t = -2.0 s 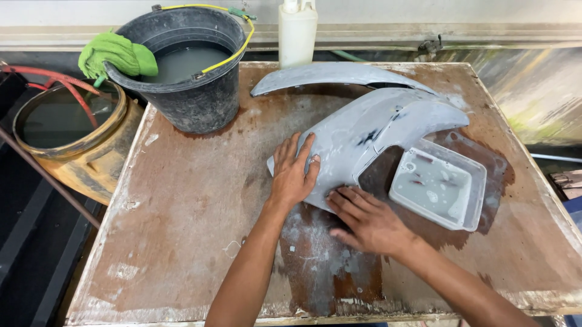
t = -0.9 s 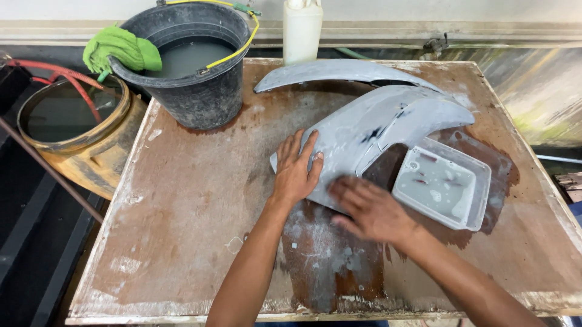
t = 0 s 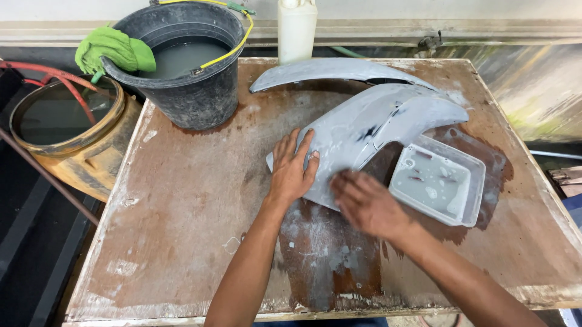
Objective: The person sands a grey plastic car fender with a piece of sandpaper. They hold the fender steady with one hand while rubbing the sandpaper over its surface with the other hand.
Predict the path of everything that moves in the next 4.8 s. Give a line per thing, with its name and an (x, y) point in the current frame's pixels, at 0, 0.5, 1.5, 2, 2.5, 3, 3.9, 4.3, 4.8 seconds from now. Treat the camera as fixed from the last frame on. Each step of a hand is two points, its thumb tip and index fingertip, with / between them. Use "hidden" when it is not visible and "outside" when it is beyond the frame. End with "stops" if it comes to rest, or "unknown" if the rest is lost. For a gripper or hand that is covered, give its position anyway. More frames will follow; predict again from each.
small dark piece of sandpaper: (341, 180) (343, 178) (338, 180) (340, 175) (340, 171) (341, 167) (353, 141) (344, 169) (341, 176)
right hand: (335, 196)/(333, 183) (331, 193)/(333, 185) (332, 194)/(330, 190) (333, 191)/(331, 182) (334, 185)/(333, 180) (335, 183)/(334, 178) (346, 156)/(341, 148) (340, 182)/(334, 174) (337, 190)/(333, 185)

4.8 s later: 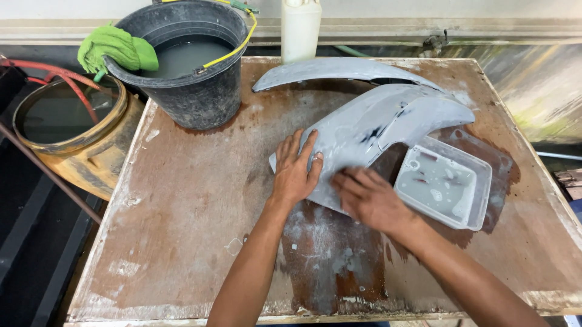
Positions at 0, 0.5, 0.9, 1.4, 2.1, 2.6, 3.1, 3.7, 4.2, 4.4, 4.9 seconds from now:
small dark piece of sandpaper: (344, 175) (342, 184) (344, 173) (348, 169) (347, 177) (345, 181) (344, 184) (344, 183) (340, 192) (350, 148) (349, 155)
right hand: (339, 190)/(335, 184) (339, 198)/(334, 192) (342, 189)/(336, 181) (345, 181)/(340, 174) (342, 188)/(336, 182) (341, 193)/(336, 184) (339, 199)/(333, 190) (340, 194)/(333, 186) (335, 204)/(328, 194) (340, 168)/(336, 156) (346, 179)/(338, 168)

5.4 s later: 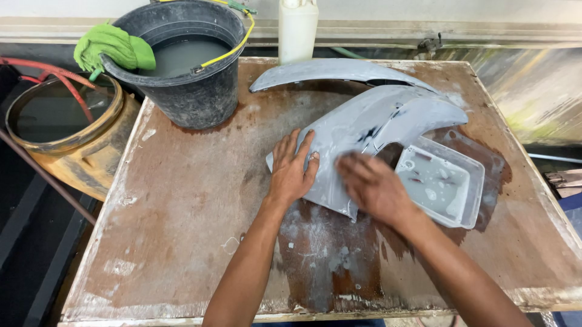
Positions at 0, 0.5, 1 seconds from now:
small dark piece of sandpaper: (347, 161) (345, 189) (347, 192)
right hand: (342, 183)/(335, 173) (334, 218)/(334, 191) (331, 221)/(334, 194)

